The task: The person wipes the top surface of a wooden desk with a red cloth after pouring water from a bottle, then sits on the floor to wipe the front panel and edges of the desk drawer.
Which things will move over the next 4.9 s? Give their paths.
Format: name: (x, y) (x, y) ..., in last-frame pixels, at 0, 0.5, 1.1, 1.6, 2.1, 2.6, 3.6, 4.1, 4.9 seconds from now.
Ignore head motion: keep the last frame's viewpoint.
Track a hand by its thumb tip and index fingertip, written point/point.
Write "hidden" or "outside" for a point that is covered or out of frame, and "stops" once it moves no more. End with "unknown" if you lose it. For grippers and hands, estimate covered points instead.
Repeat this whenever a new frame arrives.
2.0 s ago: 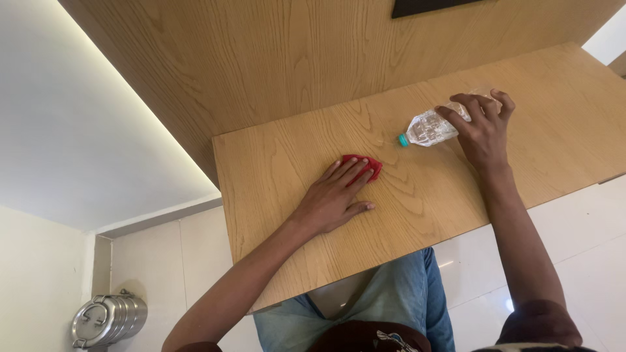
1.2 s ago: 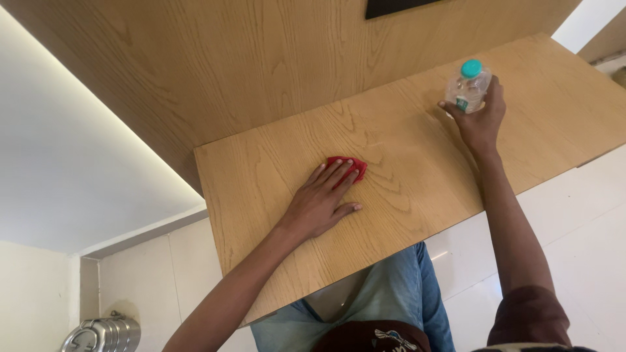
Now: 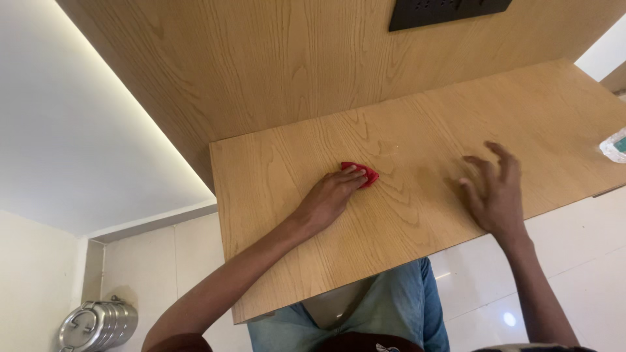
red cloth: (360, 175) (354, 101) (356, 116) (376, 145) (390, 179) (390, 209) (376, 224) (365, 136) (359, 114)
left hand: (349, 189)/(364, 175) (339, 116)/(349, 101) (369, 125)/(362, 107) (385, 158)/(385, 140) (398, 197)/(401, 175) (385, 227)/(404, 206) (330, 148)/(329, 148) (334, 156)/(331, 151) (327, 157)/(326, 152)
right hand: (461, 179)/(469, 160) (475, 168)/(477, 167) (479, 166)/(475, 167) (486, 163)/(478, 167) (483, 163)/(474, 170) (482, 166)/(470, 172) (375, 229)/(394, 195) (363, 135)/(371, 113) (349, 134)/(352, 109)

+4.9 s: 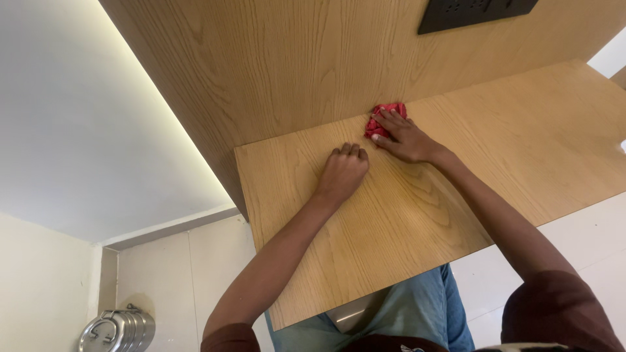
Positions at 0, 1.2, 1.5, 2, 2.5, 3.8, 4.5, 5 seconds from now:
red cloth: (385, 120) (390, 134) (423, 173) (465, 153) (409, 140) (353, 128) (297, 296) (284, 186)
left hand: (354, 163)/(354, 158) (385, 178)/(364, 146) (385, 181)/(365, 149) (383, 179)/(365, 147) (386, 181)/(366, 148) (345, 174)/(343, 152) (281, 257)/(284, 238) (304, 246)/(273, 220)
right hand: (375, 141)/(377, 115) (385, 147)/(386, 124) (424, 196)/(419, 167) (464, 168)/(466, 143) (407, 155)/(409, 131) (327, 156)/(346, 123) (295, 325)/(284, 272) (286, 210)/(280, 179)

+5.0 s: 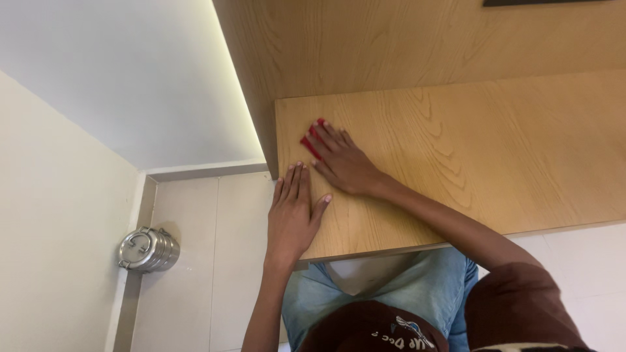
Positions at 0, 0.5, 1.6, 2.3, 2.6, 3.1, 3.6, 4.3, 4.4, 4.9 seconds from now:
red cloth: (316, 139) (431, 147) (545, 179) (559, 186) (557, 156) (527, 88) (427, 85) (512, 180) (527, 175) (398, 199)
left hand: (327, 194)/(301, 167) (361, 193)/(342, 154) (381, 164)/(363, 130) (384, 166)/(366, 135) (385, 167)/(369, 136) (385, 167)/(373, 136) (380, 150)/(371, 122) (361, 188)/(356, 156) (355, 213)/(347, 178) (350, 234)/(331, 185)
right hand: (314, 162)/(313, 132) (424, 168)/(433, 141) (543, 201)/(550, 179) (533, 208)/(561, 182) (532, 173)/(560, 148) (491, 94)/(526, 82) (394, 117)/(424, 82) (488, 213)/(512, 177) (508, 204)/(529, 173) (390, 257)/(393, 199)

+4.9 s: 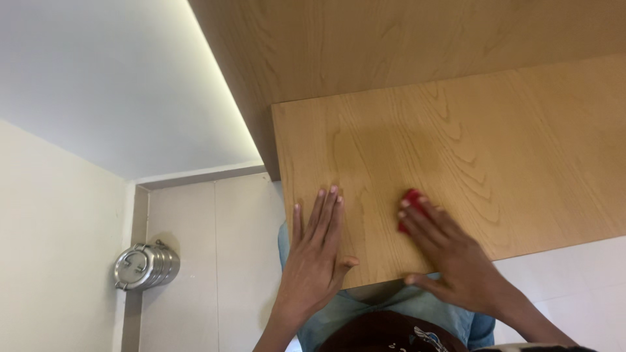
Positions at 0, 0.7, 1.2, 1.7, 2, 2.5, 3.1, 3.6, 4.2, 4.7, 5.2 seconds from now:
red cloth: (411, 210) (284, 156) (282, 179) (301, 145) (393, 98) (432, 80) (345, 168) (311, 96) (325, 174) (303, 104) (313, 122)
left hand: (359, 259)/(335, 199) (263, 264)/(276, 209) (270, 259)/(287, 211) (325, 207)/(309, 183) (349, 150)/(316, 118) (324, 125)/(301, 102) (307, 122)/(301, 104) (299, 120)/(297, 102) (303, 129)/(296, 110) (292, 127)/(291, 114) (348, 135)/(317, 114)
right hand: (403, 277)/(405, 210) (290, 210)/(277, 159) (296, 223)/(276, 176) (304, 178)/(298, 135) (385, 119)/(390, 87) (391, 93)/(428, 72) (336, 212)/(345, 162) (303, 133)/(303, 99) (320, 215)/(324, 170) (301, 143)/(301, 107) (359, 150)/(358, 115)

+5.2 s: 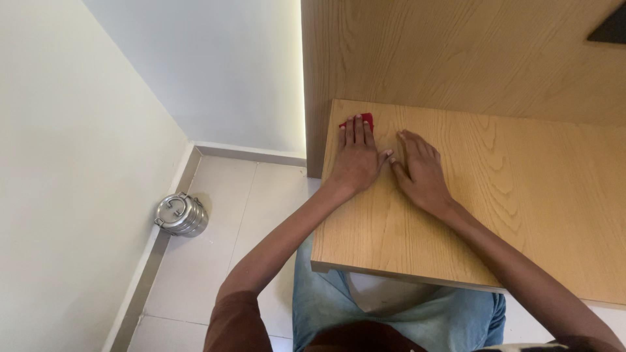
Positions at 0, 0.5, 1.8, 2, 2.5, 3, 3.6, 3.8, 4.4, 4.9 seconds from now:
red cloth: (358, 126) (361, 121) (344, 149) (346, 139) (344, 121) (339, 207) (345, 108) (341, 138) (343, 189) (361, 111)
left hand: (386, 146)/(363, 120) (383, 138)/(363, 110) (369, 168)/(347, 144) (371, 157)/(347, 133) (368, 139)/(347, 112) (361, 238)/(338, 201) (362, 122)/(345, 100) (360, 157)/(340, 131) (369, 219)/(351, 181) (389, 127)/(371, 103)
right hand: (393, 160)/(401, 130) (390, 165)/(396, 142) (384, 168)/(389, 146) (383, 170)/(389, 145) (381, 170)/(387, 145) (378, 171)/(387, 143) (379, 168)/(386, 141) (378, 169)/(386, 143) (375, 175)/(384, 146) (384, 171)/(389, 145)

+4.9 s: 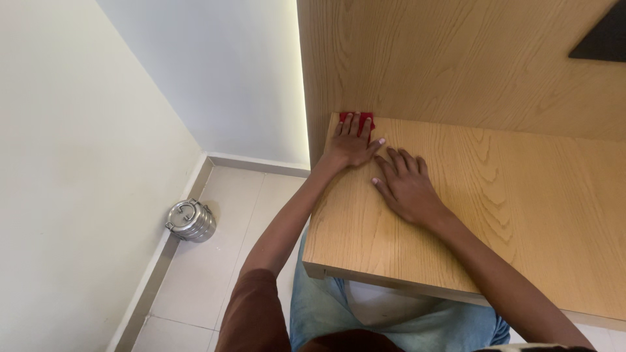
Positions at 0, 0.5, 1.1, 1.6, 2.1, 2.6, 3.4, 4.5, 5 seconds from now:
red cloth: (357, 125) (352, 151) (359, 123) (355, 171) (363, 225) (384, 125) (394, 241) (421, 178) (420, 239)
left hand: (383, 140)/(367, 117) (374, 177)/(361, 150) (385, 139)/(368, 120) (379, 209)/(362, 172) (383, 266)/(370, 225) (412, 134)/(395, 119) (435, 310)/(402, 246) (456, 234)/(432, 180) (450, 271)/(424, 221)
right hand: (376, 180)/(382, 156) (372, 186)/(379, 157) (374, 187)/(380, 158) (382, 183)/(380, 159) (389, 175)/(390, 151) (427, 137)/(421, 135) (434, 137)/(421, 142) (509, 229)/(511, 217) (504, 255)/(483, 244)

